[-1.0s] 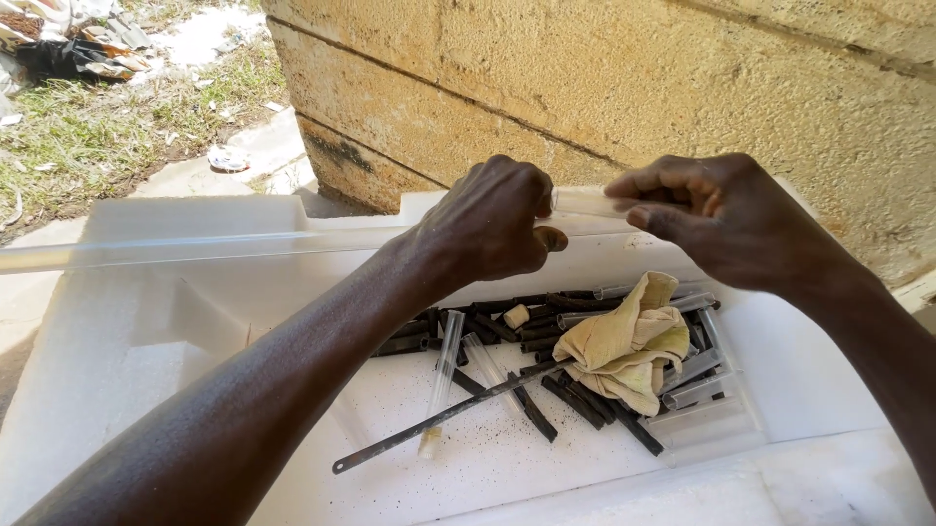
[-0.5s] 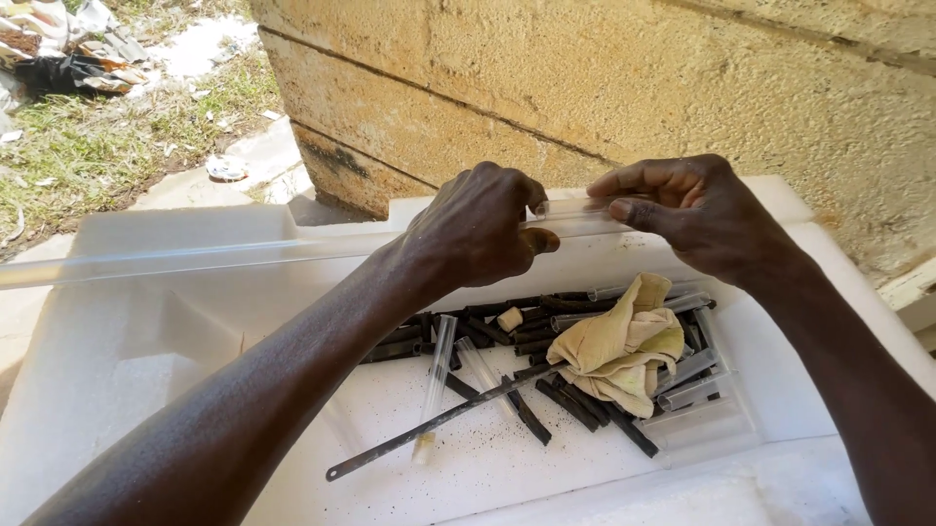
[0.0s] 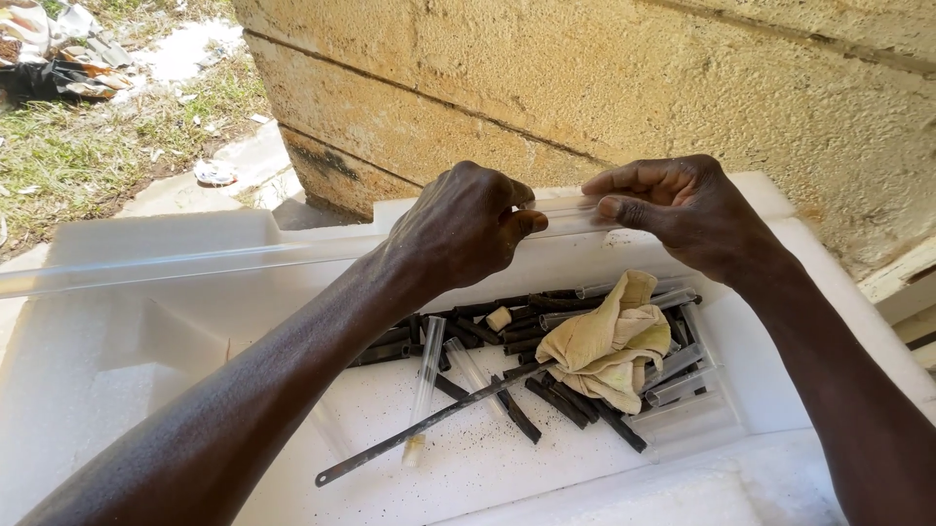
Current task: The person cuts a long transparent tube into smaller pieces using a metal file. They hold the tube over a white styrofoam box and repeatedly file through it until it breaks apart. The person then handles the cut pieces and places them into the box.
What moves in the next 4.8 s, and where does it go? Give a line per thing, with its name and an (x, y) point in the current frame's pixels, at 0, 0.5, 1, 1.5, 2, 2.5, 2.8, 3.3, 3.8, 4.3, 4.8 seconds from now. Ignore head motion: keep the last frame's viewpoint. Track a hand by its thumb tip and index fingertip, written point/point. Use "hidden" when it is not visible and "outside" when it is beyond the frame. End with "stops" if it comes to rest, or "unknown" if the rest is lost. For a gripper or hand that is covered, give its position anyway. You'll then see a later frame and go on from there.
long transparent tube: (314, 251) (337, 249) (330, 251) (317, 251) (317, 253) (321, 251) (312, 253) (289, 257) (287, 258) (309, 249) (320, 247)
short transparent tube piece: (578, 206) (591, 205) (597, 206) (588, 203) (590, 202) (592, 201) (594, 200) (749, 213) (675, 317) hidden hidden
left hand: (548, 218)/(518, 244) (551, 217)/(532, 227) (567, 219)/(549, 205) (521, 230)/(518, 240) (524, 228)/(491, 230) (523, 236)/(494, 236) (523, 236)/(494, 235) (524, 236)/(492, 236) (521, 237)/(490, 234) (530, 229)/(513, 232) (533, 231)/(529, 214)
right hand: (600, 211)/(584, 193) (643, 198)/(619, 197) (642, 216)/(618, 199) (644, 216)/(617, 193) (643, 214)/(618, 190) (634, 211)/(614, 189) (639, 210)/(619, 189) (773, 144)/(740, 178) (648, 261)/(661, 283) (597, 226)/(592, 191) (584, 211)/(580, 193)

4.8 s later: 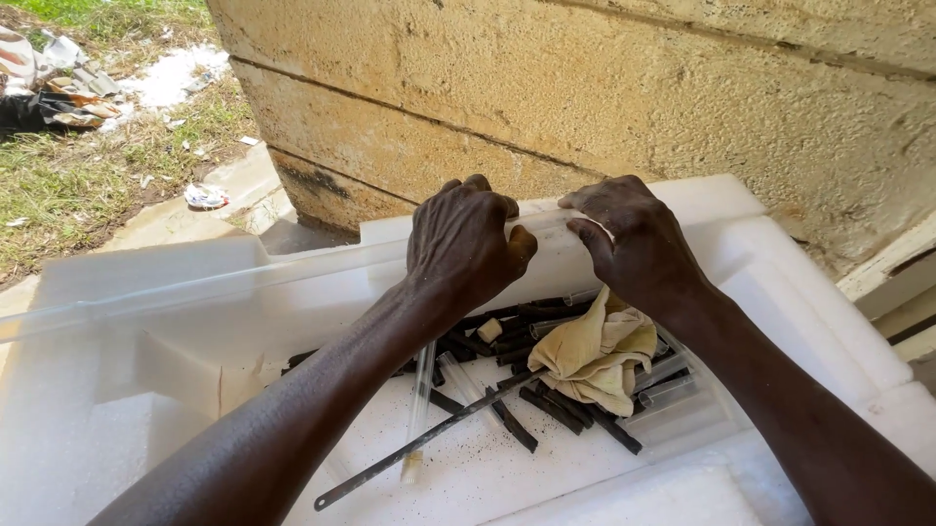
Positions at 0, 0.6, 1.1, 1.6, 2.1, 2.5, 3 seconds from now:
long transparent tube: (307, 267) (293, 271) (290, 275) (281, 272) (291, 269) (270, 277) (283, 273)
thin metal saw blade: (431, 434) (431, 434) (432, 424) (472, 442) (623, 124) (478, 154) (478, 174)
pale yellow cloth: (597, 355) (576, 364) (584, 385) (623, 391) (707, 321) (572, 307) (565, 325)
left hand: (516, 241)/(511, 224) (515, 239)/(507, 230) (511, 239)/(510, 220) (503, 240)/(479, 243) (508, 233)/(501, 232) (511, 236)/(492, 245) (509, 237)/(488, 241)
right hand: (564, 220)/(560, 202) (576, 353)/(565, 338) (585, 385)/(560, 344) (619, 399)/(610, 380) (684, 271)/(695, 257) (552, 250)/(546, 230) (544, 272)/(563, 252)

